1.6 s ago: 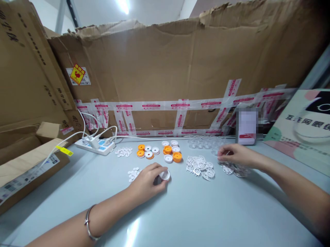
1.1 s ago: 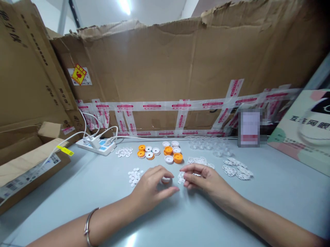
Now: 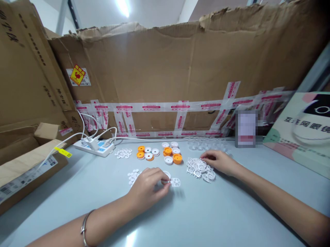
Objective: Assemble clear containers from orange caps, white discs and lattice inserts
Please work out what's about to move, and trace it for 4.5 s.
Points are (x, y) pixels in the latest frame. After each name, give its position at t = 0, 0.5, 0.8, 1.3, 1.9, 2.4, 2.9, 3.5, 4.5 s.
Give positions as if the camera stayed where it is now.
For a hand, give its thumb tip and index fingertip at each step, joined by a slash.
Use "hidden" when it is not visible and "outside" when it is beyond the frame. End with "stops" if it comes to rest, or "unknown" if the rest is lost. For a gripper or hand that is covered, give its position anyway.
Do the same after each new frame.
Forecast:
white lattice basket flap: hidden (196, 159) (184, 173) (179, 184) (177, 186) stops
left hand: (167, 183)/(169, 185) (167, 183)/(170, 185) (169, 184)/(170, 186) (172, 187)/(173, 189) (172, 188)/(173, 191) (172, 187)/(173, 188) (171, 187)/(173, 189) (172, 188)/(173, 191) (171, 188)/(173, 193)
right hand: (201, 160)/(200, 161) (194, 158)/(194, 158) (184, 173)/(184, 172) (180, 189)/(176, 181) (181, 191)/(177, 188) (181, 189)/(177, 185) (184, 193)/(176, 187) (183, 191)/(175, 187) (188, 196)/(174, 190)

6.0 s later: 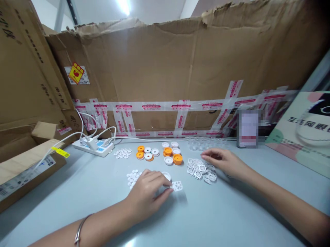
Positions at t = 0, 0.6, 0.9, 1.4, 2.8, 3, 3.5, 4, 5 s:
white lattice frame insert: (177, 186) (176, 182) (179, 185) (179, 188) (181, 191) (179, 187) (177, 184) (186, 172) (169, 174)
white lattice basket flap: (177, 186) (177, 182) (179, 185) (179, 188) (181, 192) (180, 187) (177, 184) (186, 171) (169, 173)
white lattice basket flap: hidden (200, 162) (188, 174) (179, 186) (181, 190) (179, 185) (177, 183) (186, 170) (169, 173)
left hand: (170, 187)/(171, 190) (169, 185)/(169, 187) (172, 188)/(172, 190) (172, 190)/(173, 192) (175, 192)/(174, 196) (179, 194)/(178, 200) (179, 194)/(181, 204) (168, 189)/(165, 173) (173, 184)/(174, 173)
right hand: (202, 155)/(203, 158) (199, 162)/(202, 163) (191, 176)/(194, 178) (183, 191)/(179, 186) (185, 194)/(177, 190) (181, 188)/(179, 179) (179, 187)/(175, 179) (185, 172)/(185, 168) (172, 176)/(169, 175)

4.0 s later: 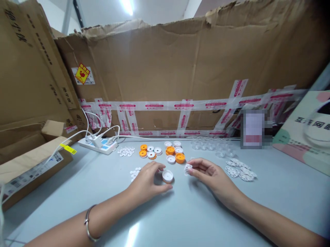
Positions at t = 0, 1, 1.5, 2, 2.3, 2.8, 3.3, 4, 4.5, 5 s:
white and orange round base: (168, 176) (172, 177) (172, 176) (170, 175) (166, 171) (164, 168) (165, 167) (173, 179) stops
white lattice frame insert: (188, 169) (172, 171) (171, 173) (170, 172) (166, 169) (165, 165) (165, 163) (175, 169) stops
white lattice basket flap: (188, 169) (172, 171) (171, 172) (170, 172) (166, 169) (165, 165) (165, 163) (175, 169) stops
white lattice basket flap: (188, 168) (172, 171) (171, 172) (170, 172) (166, 169) (165, 165) (165, 163) (175, 169) stops
clear plastic cup: hidden hidden hidden hidden hidden hidden (221, 148) (177, 158) (174, 165) (174, 166)
left hand: (170, 186)/(167, 170) (175, 182)/(176, 171) (175, 183)/(176, 172) (173, 183)/(170, 167) (170, 179)/(167, 169) (168, 173)/(164, 164) (169, 171)/(163, 162) (174, 180)/(175, 170) (174, 179)/(174, 173) (173, 179)/(174, 173)
right hand: (187, 169)/(188, 166) (174, 174)/(171, 172) (173, 176)/(170, 176) (174, 177)/(169, 157) (206, 143)/(205, 142) (218, 150)/(219, 150) (218, 151)/(217, 147) (180, 160)/(176, 152) (177, 167)/(172, 159) (176, 170)/(170, 161)

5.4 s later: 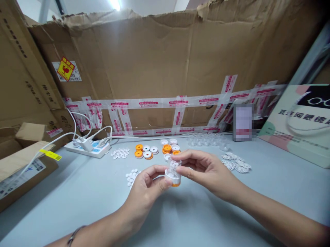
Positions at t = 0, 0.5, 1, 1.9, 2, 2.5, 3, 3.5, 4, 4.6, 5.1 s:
white and orange round base: (173, 179) (172, 180) (174, 182) (150, 159) (152, 160) (152, 161) (164, 171) (149, 158) (167, 173) (171, 175) (171, 174)
white lattice frame insert: (174, 167) (173, 171) (176, 174) (156, 156) (159, 158) (158, 158) (166, 161) (155, 155) (167, 163) (169, 165) (167, 163)
clear plastic cup: (175, 166) (174, 170) (176, 172) (157, 156) (159, 158) (158, 157) (166, 161) (156, 155) (167, 162) (169, 164) (167, 162)
left hand: (174, 178)/(173, 173) (177, 179)/(171, 176) (180, 183)/(170, 180) (161, 162)/(155, 163) (164, 164)/(157, 164) (165, 164)/(158, 164) (171, 171)/(163, 168) (161, 161)/(153, 162) (173, 180)/(161, 172) (172, 173)/(172, 168) (172, 170)/(173, 166)
right hand: (176, 169)/(172, 161) (172, 166)/(179, 166) (172, 169)/(179, 167) (194, 163)/(178, 148) (193, 156)/(181, 149) (190, 167)/(174, 152) (184, 162)/(174, 153) (184, 161)/(177, 163) (173, 172)/(170, 165) (175, 173)/(176, 164) (172, 175)/(164, 171)

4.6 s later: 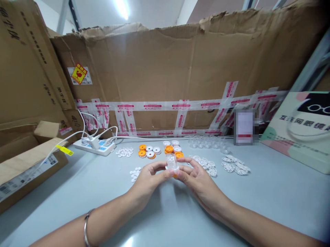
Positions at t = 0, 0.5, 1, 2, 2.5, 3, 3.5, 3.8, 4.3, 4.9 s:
white and orange round base: (173, 171) (173, 170) (174, 171) (174, 169) (174, 169) (174, 169) (240, 139) (267, 146) (271, 149) (269, 151)
white lattice frame insert: (171, 162) (169, 160) (171, 161) (172, 161) (172, 161) (173, 163) (241, 135) (248, 138) (258, 142) (271, 147)
clear plastic cup: (171, 161) (169, 159) (171, 160) (172, 160) (172, 160) (173, 163) (242, 135) (268, 143) (272, 144) (271, 146)
left hand: (174, 170)/(174, 166) (174, 166)/(175, 163) (176, 169)/(181, 164) (176, 170)/(176, 167) (176, 169)/(175, 166) (176, 172)/(179, 165) (173, 177)/(176, 163) (171, 177)/(179, 170) (167, 177)/(178, 170) (122, 150)/(121, 146)
right hand: (176, 169)/(178, 162) (174, 170)/(167, 167) (179, 170)/(170, 175) (177, 173)/(169, 174) (173, 175)/(166, 173) (176, 169)/(170, 164) (233, 135)/(238, 134) (264, 142)/(265, 144) (261, 142)/(266, 142) (178, 188)/(175, 194)

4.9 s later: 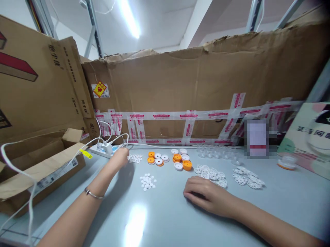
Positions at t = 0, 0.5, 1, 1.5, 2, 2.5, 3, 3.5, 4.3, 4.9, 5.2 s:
small white disc with stem: hidden hidden (180, 192) (177, 186) (177, 186) (177, 186) (177, 186) (177, 186) (177, 186) hidden hidden
flat orange cap: (151, 160) (151, 160) (151, 160) (152, 159) (179, 185) stops
tiny white gear: hidden hidden hidden hidden hidden hidden hidden hidden (168, 171) (181, 177) (181, 179)
left hand: (133, 155)/(132, 152) (144, 158)/(144, 160) (180, 193)/(179, 191) (154, 161)/(152, 158) (182, 193)/(182, 179) (179, 192)/(181, 185) (172, 176)/(173, 171) (135, 168)/(135, 170) (170, 169)/(167, 175) (181, 174)/(180, 181) (179, 179)/(182, 180)
right hand: (187, 195)/(183, 201) (188, 196)/(185, 202) (189, 199)/(190, 197) (190, 198)/(191, 196) (191, 197)/(190, 195) (190, 197)/(190, 195) (189, 197)/(190, 196) (189, 195)/(189, 195) (187, 182)/(187, 185) (181, 177)/(182, 183) (180, 178)/(182, 182)

